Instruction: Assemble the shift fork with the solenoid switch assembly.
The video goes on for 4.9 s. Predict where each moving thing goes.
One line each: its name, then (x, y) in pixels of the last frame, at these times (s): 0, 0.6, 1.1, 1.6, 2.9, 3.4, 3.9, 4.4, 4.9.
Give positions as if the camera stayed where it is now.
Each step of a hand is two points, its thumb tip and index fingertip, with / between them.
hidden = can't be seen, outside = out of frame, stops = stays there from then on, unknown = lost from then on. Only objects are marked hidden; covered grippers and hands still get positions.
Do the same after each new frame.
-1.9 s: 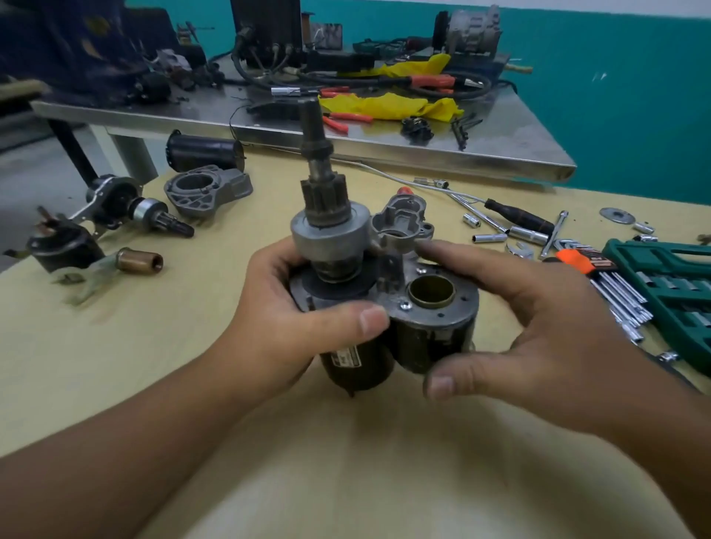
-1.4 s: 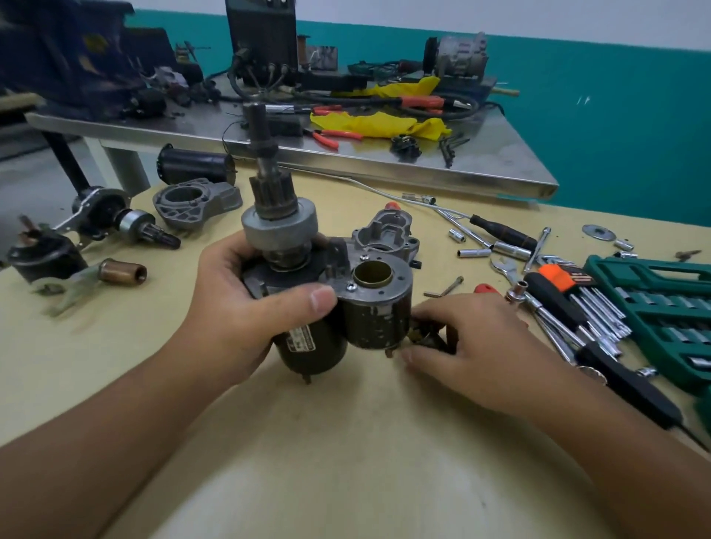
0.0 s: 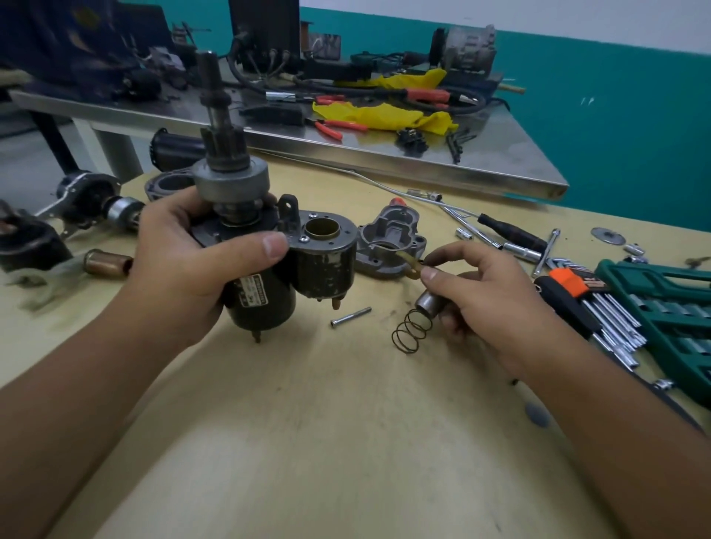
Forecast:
brown shift fork with metal plunger: (428, 280) (424, 289) (414, 293) (405, 289) (405, 289) (418, 292) (322, 49) (293, 111) (291, 157)
black coil spring: (411, 330) (393, 325) (390, 318) (380, 294) (320, 197) (328, 204) (327, 201) (323, 215) (319, 233)
left hand: (268, 245)/(267, 191) (267, 238)/(259, 188) (275, 247)/(273, 195) (281, 251)/(277, 195) (283, 251)/(278, 196) (282, 246)/(272, 189) (274, 251)/(269, 190) stops
right hand: (423, 270)/(424, 263) (405, 290)/(407, 269) (370, 326)/(412, 318) (392, 282)/(398, 292) (315, 226)/(308, 171) (398, 326)/(401, 290) (353, 99)/(366, 55) (323, 155)/(326, 106) (315, 205)/(323, 153)

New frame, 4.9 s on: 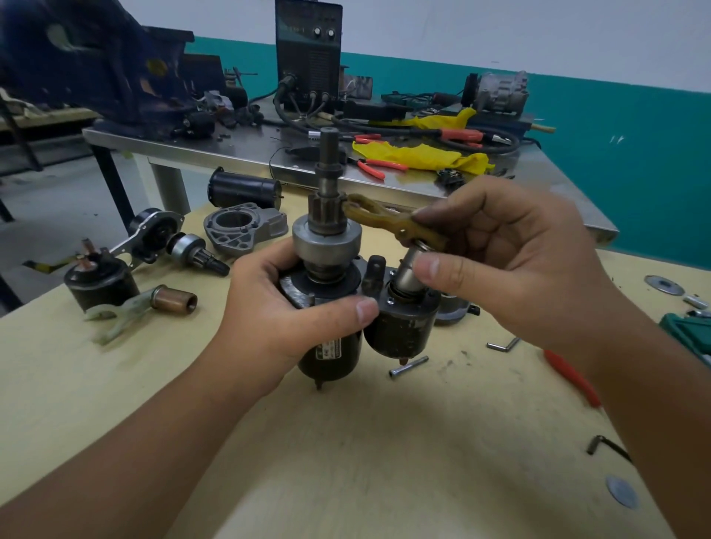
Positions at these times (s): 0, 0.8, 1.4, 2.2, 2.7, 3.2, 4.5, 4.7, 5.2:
black starter motor with solenoid and pinion: (330, 300) (334, 297) (328, 305) (300, 286) (293, 285) (293, 285) (288, 281) (285, 281) (295, 285)
brown shift fork with metal plunger: (405, 230) (407, 228) (405, 237) (379, 226) (354, 220) (326, 217) (327, 211) (323, 207) (343, 209)
left hand: (360, 311)/(359, 248) (341, 230)/(339, 203) (361, 248)/(350, 189) (283, 208)/(290, 177) (274, 204)/(282, 177) (288, 196)/(290, 175) (295, 216)/(282, 175) (296, 219)/(277, 180) (320, 218)/(293, 166)
right hand: (408, 267)/(417, 217) (398, 270)/(419, 220) (410, 257)/(421, 225) (391, 239)/(398, 208) (358, 238)/(359, 209) (330, 237)/(338, 202) (333, 278)/(369, 222) (339, 280)/(366, 220) (329, 295)/(384, 224)

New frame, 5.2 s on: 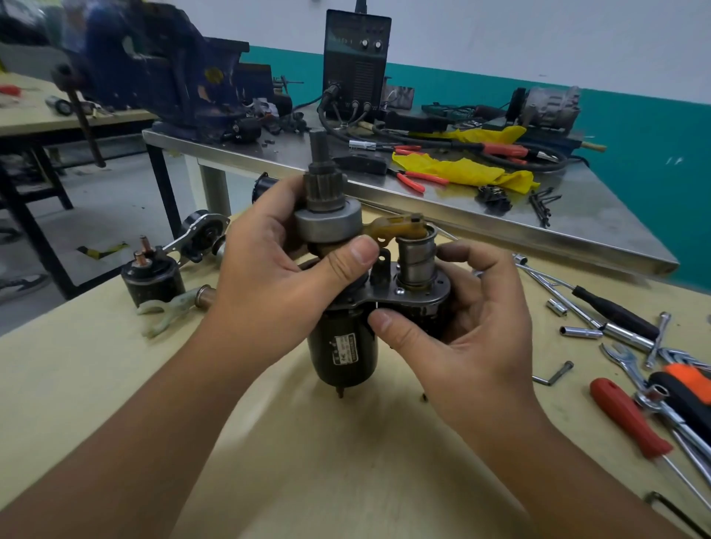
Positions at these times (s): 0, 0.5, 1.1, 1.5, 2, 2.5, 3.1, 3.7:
black starter motor with solenoid and pinion: (343, 302) (338, 301) (364, 312) (364, 308) (359, 312) (361, 316) (351, 309) (342, 312)
brown shift fork with metal plunger: (402, 232) (400, 236) (441, 269) (426, 257) (420, 264) (433, 259) (416, 250) (401, 245)
left hand: (375, 238)/(350, 184) (355, 233)/(349, 180) (375, 269)/(357, 202) (393, 355)/(367, 264) (391, 352)/(370, 257) (375, 248)/(380, 209) (369, 240)/(363, 203) (375, 249)/(357, 205)
right hand: (374, 314)/(439, 248) (368, 324)/(436, 266) (391, 327)/(434, 226) (387, 305)/(424, 222) (384, 318)/(418, 227) (420, 273)/(434, 222) (392, 328)/(452, 226) (388, 317)/(418, 277)

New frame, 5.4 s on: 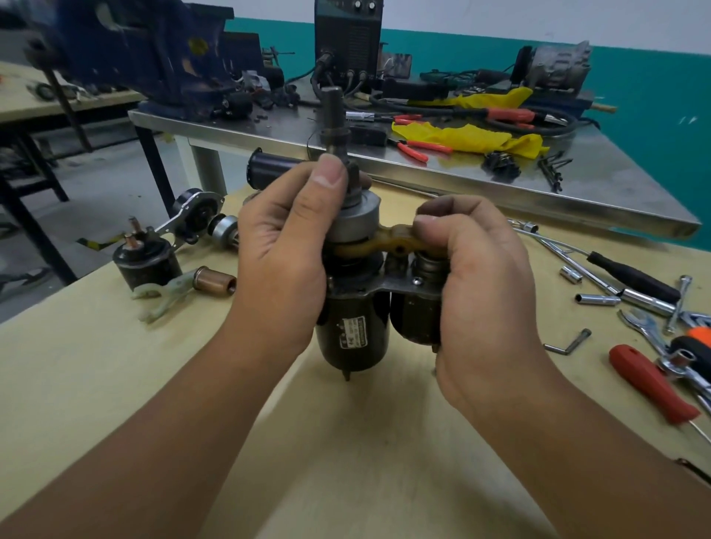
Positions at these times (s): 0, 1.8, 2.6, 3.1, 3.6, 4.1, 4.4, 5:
black starter motor with solenoid and pinion: (355, 289) (439, 275) (443, 266) (434, 268) (438, 270) (434, 270) (422, 271) (418, 275)
brown shift fork with metal plunger: (402, 240) (489, 214) (502, 211) (489, 209) (485, 213) (493, 211) (484, 220) (482, 227)
small steel pivot pin: (554, 349) (539, 347) (533, 221) (487, 227) (485, 224) (479, 230) (475, 234) (472, 236)
left hand: (329, 170)/(370, 189) (433, 175)/(446, 208) (448, 190)/(475, 194) (449, 209)/(467, 222) (456, 206)/(474, 220) (448, 206)/(466, 220) (444, 205)/(463, 216) (451, 262)/(452, 196)
right hand: (418, 229)/(418, 217) (544, 348)/(557, 353) (542, 223)/(544, 210) (491, 230)/(496, 224) (490, 231)/(489, 213) (499, 223)/(522, 216) (470, 244)/(477, 191) (471, 244)/(475, 201)

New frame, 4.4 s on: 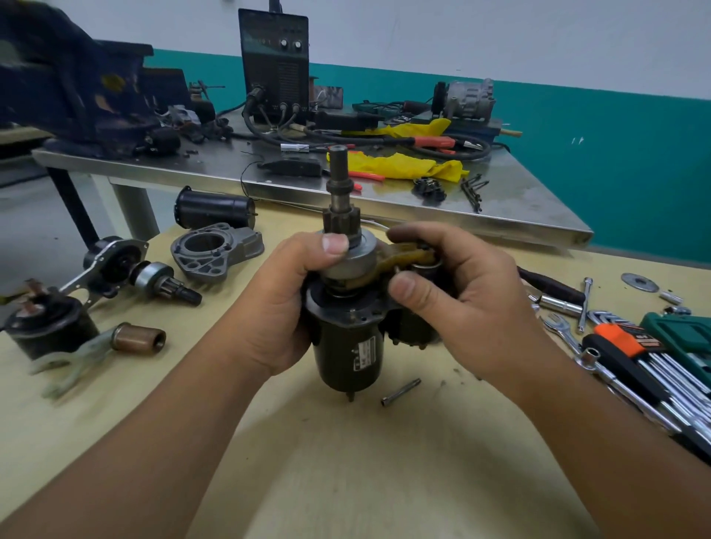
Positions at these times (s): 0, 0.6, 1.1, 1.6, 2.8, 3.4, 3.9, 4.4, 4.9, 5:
black starter motor with solenoid and pinion: (350, 312) (346, 317) (348, 313) (344, 320) (345, 322) (342, 321) (334, 322) (328, 321) stops
brown shift fork with metal plunger: (402, 257) (400, 265) (407, 259) (401, 259) (400, 259) (400, 256) (391, 254) stops
small steel pivot pin: (397, 270) (393, 274) (396, 267) (390, 273) (405, 274) (404, 275) (389, 274) (376, 278) (384, 271) (384, 271)
left hand: (357, 252)/(384, 254) (374, 302)/(373, 236) (373, 269)/(353, 204) (368, 279)/(347, 216) (384, 288)/(366, 227) (381, 290)/(345, 236) (369, 290)/(348, 227) (363, 293)/(340, 226) stops
right hand: (391, 281)/(394, 229) (393, 281)/(390, 242) (394, 276)/(403, 240) (386, 287)/(398, 235) (427, 262)/(426, 260) (415, 279)/(418, 273) (396, 276)/(395, 277) (380, 284)/(384, 279) (400, 269)/(402, 272) (398, 268)/(401, 269)

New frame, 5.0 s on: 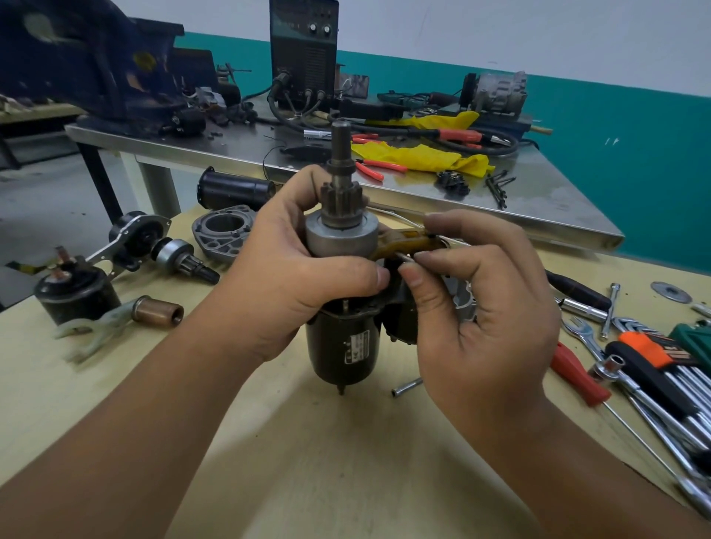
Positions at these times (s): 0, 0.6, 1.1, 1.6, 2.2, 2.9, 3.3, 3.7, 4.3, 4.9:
black starter motor with solenoid and pinion: (345, 306) (344, 306) (339, 307) (334, 310) (325, 315) (320, 312) (313, 310) (319, 309) (334, 319) (315, 310)
brown shift fork with metal plunger: (409, 242) (407, 244) (404, 249) (402, 260) (391, 274) (384, 270) (378, 262) (385, 262) (397, 273) (374, 257)
small steel pivot pin: (405, 259) (385, 262) (392, 263) hidden hidden hidden hidden hidden hidden hidden
left hand: (383, 280)/(365, 209) (379, 278)/(361, 209) (384, 267)/(374, 196) (389, 274)/(373, 205) (377, 289)/(366, 217) (367, 286)/(359, 210) (365, 270)/(353, 195) (373, 283)/(351, 202) (398, 289)/(377, 217) (341, 279)/(347, 200)
right hand: (421, 257)/(424, 258) (389, 265)/(405, 210) (394, 282)/(405, 212) (352, 363)/(412, 230) (346, 331)/(399, 263) (342, 323)/(389, 278) (336, 326)/(384, 247) (401, 247)/(387, 253) (409, 265)/(398, 273) (392, 242)/(374, 249)

